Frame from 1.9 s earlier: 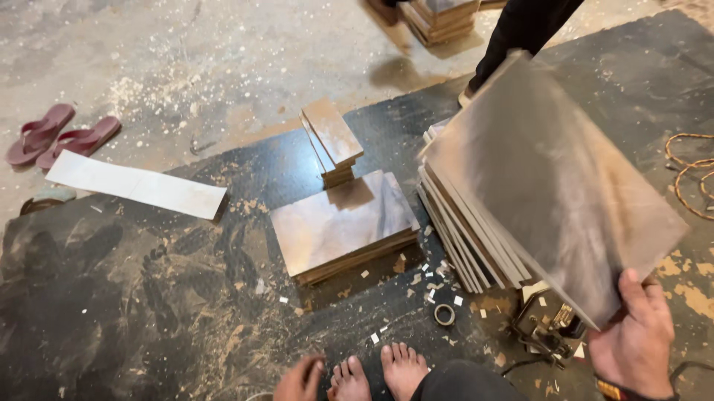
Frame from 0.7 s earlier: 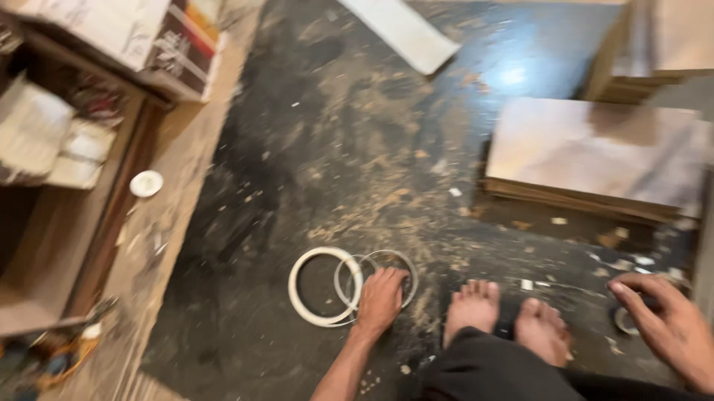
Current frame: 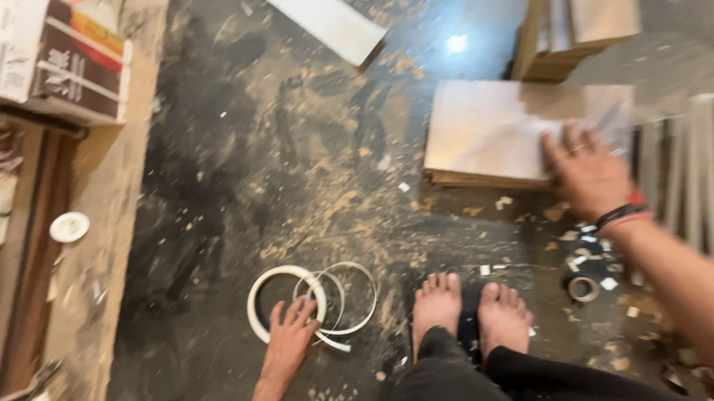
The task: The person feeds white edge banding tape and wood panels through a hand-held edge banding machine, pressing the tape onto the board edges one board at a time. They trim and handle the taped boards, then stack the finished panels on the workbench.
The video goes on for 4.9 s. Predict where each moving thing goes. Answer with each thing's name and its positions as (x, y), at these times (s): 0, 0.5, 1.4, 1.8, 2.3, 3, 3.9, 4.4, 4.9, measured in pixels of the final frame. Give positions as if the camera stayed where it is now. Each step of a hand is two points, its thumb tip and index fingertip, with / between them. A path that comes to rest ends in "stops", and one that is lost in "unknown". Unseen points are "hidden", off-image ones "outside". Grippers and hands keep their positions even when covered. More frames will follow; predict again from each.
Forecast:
beige marbled laminate panel: (527, 129) (508, 195) (508, 234) (510, 229) (508, 230) (519, 225) (527, 231) (511, 229) (503, 229)
black-handled electric iron: outside outside outside outside outside outside outside (676, 381) (685, 273)
left hand: (317, 330)/(323, 316) (313, 278)/(301, 255) (476, 239)/(487, 216) (436, 224)/(436, 205) (420, 233)/(415, 211) (528, 237)/(535, 227) (532, 238)/(536, 230) (535, 236)/(536, 232) (538, 236)/(536, 232)
right hand: (556, 180)/(543, 127) (569, 222)/(566, 200) (514, 244)/(520, 217) (550, 237)/(551, 221) (597, 244)/(600, 224) (602, 237)/(602, 218) outside (687, 367)/(675, 367) outside/(696, 244)

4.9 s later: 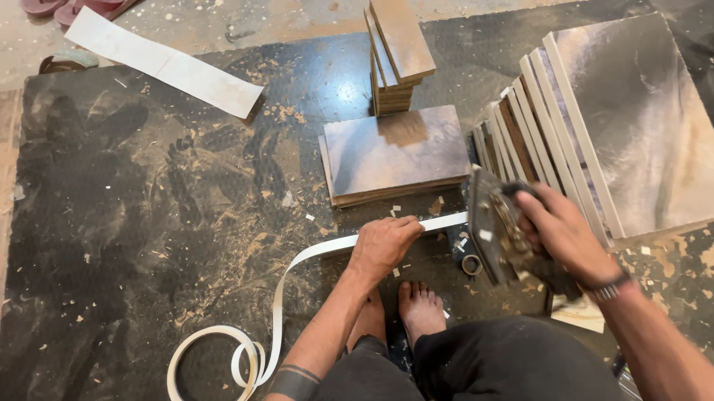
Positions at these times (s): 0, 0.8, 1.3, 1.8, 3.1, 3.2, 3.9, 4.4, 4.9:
beige marbled laminate panel: (387, 234) (394, 236) (386, 239) (377, 239) (408, 235) (409, 232) (412, 231) (360, 244) (393, 244)
black-handled electric iron: (509, 232) (397, 243) (471, 222) (454, 225) (329, 250) (331, 249) (335, 247) (392, 241) (506, 272)
left hand: (418, 234)/(416, 231) (341, 249)/(339, 244) (335, 254)/(332, 245) (319, 257)/(317, 251) (318, 243)/(318, 245) (315, 244)/(315, 247) (292, 286)/(275, 263) (324, 257)/(319, 238) (315, 266)/(314, 250)
right hand: (524, 200)/(519, 211) (378, 200)/(391, 207) (471, 180)/(474, 185) (450, 186)/(456, 192) (321, 210)/(339, 216) (321, 209)/(339, 214) (321, 211)/(341, 214) (379, 209)/(395, 210) (510, 255)/(514, 261)

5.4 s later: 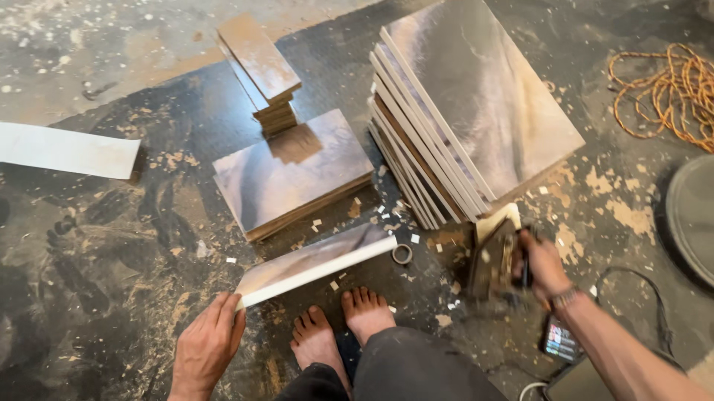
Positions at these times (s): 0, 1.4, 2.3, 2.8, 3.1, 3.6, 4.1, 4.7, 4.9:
beige marbled laminate panel: (315, 265) (318, 254) (317, 251) (329, 249) stops
black-handled electric iron: (500, 265) (499, 240) stops
left hand: (243, 311)/(234, 294) (250, 301)/(243, 288) (260, 293)/(246, 270) (291, 274)/(281, 258) (283, 289)/(267, 275) (281, 287)/(264, 273) (279, 287)/(268, 262) (281, 285)/(264, 260) (278, 287)/(262, 258)
right hand: (519, 225)/(516, 240) (334, 196)/(340, 194) (352, 229)/(345, 204) (352, 233)/(349, 213) (329, 237)/(333, 221) (335, 227)/(339, 204) (323, 226)/(316, 220) (336, 198)/(350, 192) (281, 245)/(292, 234)

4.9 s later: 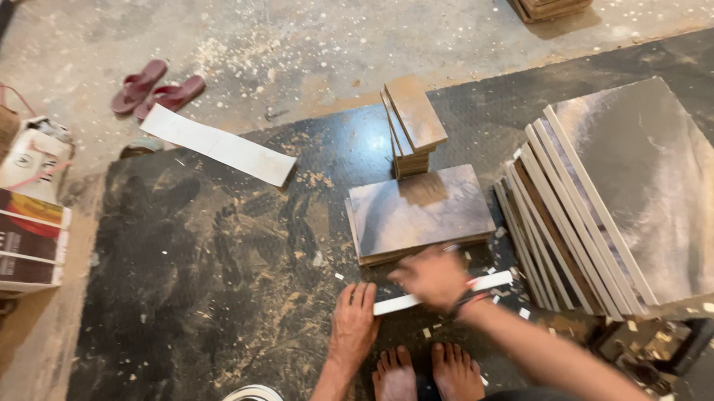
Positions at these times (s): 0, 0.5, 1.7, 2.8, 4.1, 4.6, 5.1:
beige marbled laminate panel: (430, 296) (432, 293) (642, 217) (602, 200) stops
blue-grey marbled laminate panel: (422, 211) (422, 211) (422, 211) (422, 211) (401, 257) (407, 312) (408, 299)
white edge banding tape roll: (252, 395) (252, 395) (252, 395) (252, 395) outside outside outside
left hand: (376, 315)/(370, 283) (382, 313)/(373, 279) (324, 295)/(322, 272) (329, 366)/(329, 357) (261, 390)/(243, 382) (412, 317)/(408, 298) (406, 304)/(402, 284)
right hand: (394, 278)/(403, 270) (459, 245)/(468, 239) outside (625, 331)/(621, 345) (463, 301)/(446, 275) (459, 302)/(444, 290) (418, 301)/(413, 283)

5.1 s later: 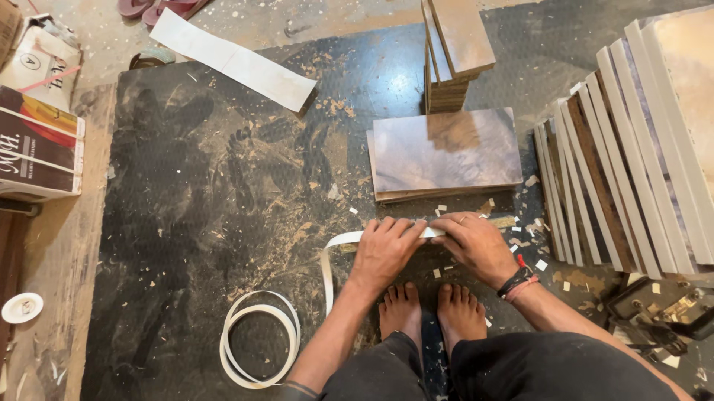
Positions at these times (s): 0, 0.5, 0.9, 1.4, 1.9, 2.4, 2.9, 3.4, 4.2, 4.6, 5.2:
blue-grey marbled laminate panel: (430, 234) (426, 231) (427, 229) (434, 225) (442, 229) (430, 232) (421, 233) (418, 234) stops
black-handled electric iron: (660, 314) (660, 314) (660, 314) (660, 314) (660, 314) (645, 332) (551, 259) (511, 234) (460, 235) (516, 225) (379, 245)
left hand: (422, 243)/(420, 222) (353, 251)/(353, 232) (407, 243)/(410, 219) (441, 234)/(444, 226) (442, 237)/(443, 229) (442, 238)/(443, 231) (445, 235)/(444, 231) (444, 235)/(439, 231) (379, 246)/(373, 241) (381, 246)/(373, 242) (344, 252)/(342, 247)
right hand: (435, 240)/(432, 222) (503, 226)/(501, 210) (505, 224)/(502, 208) (513, 224)/(517, 200) outside (654, 305)/(657, 317) (577, 241)/(577, 233) (524, 195)/(539, 192) (459, 199)/(469, 195) (534, 182)/(551, 176) (374, 215)/(393, 206)

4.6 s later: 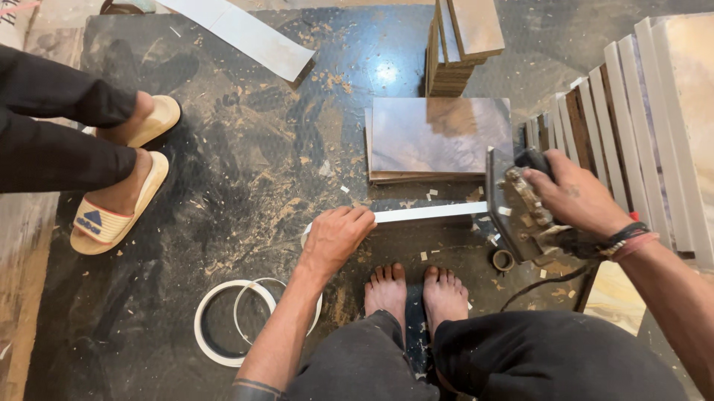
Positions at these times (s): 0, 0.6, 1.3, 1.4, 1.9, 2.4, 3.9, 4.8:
blue-grey marbled laminate panel: (418, 214) (418, 214) (411, 216) (409, 217) (398, 218) (441, 216) (441, 213) (420, 216)
black-handled electric iron: (524, 208) (384, 221) (457, 211) (491, 207) (425, 217) (348, 223) (348, 224) (538, 221)
left hand: (374, 226)/(366, 222) (336, 230)/(334, 224) (334, 230)/(333, 225) (336, 230)/(333, 222) (334, 231)/(331, 226) (322, 222)/(320, 211) (308, 243)/(296, 219) (335, 228)/(336, 215)
right hand: (529, 172)/(544, 168) (371, 193)/(390, 187) (470, 177)/(480, 177) (506, 170)/(516, 173) (425, 182)/(444, 182) (345, 196)/(364, 188) (345, 196)/(364, 183) (540, 195)/(546, 198)

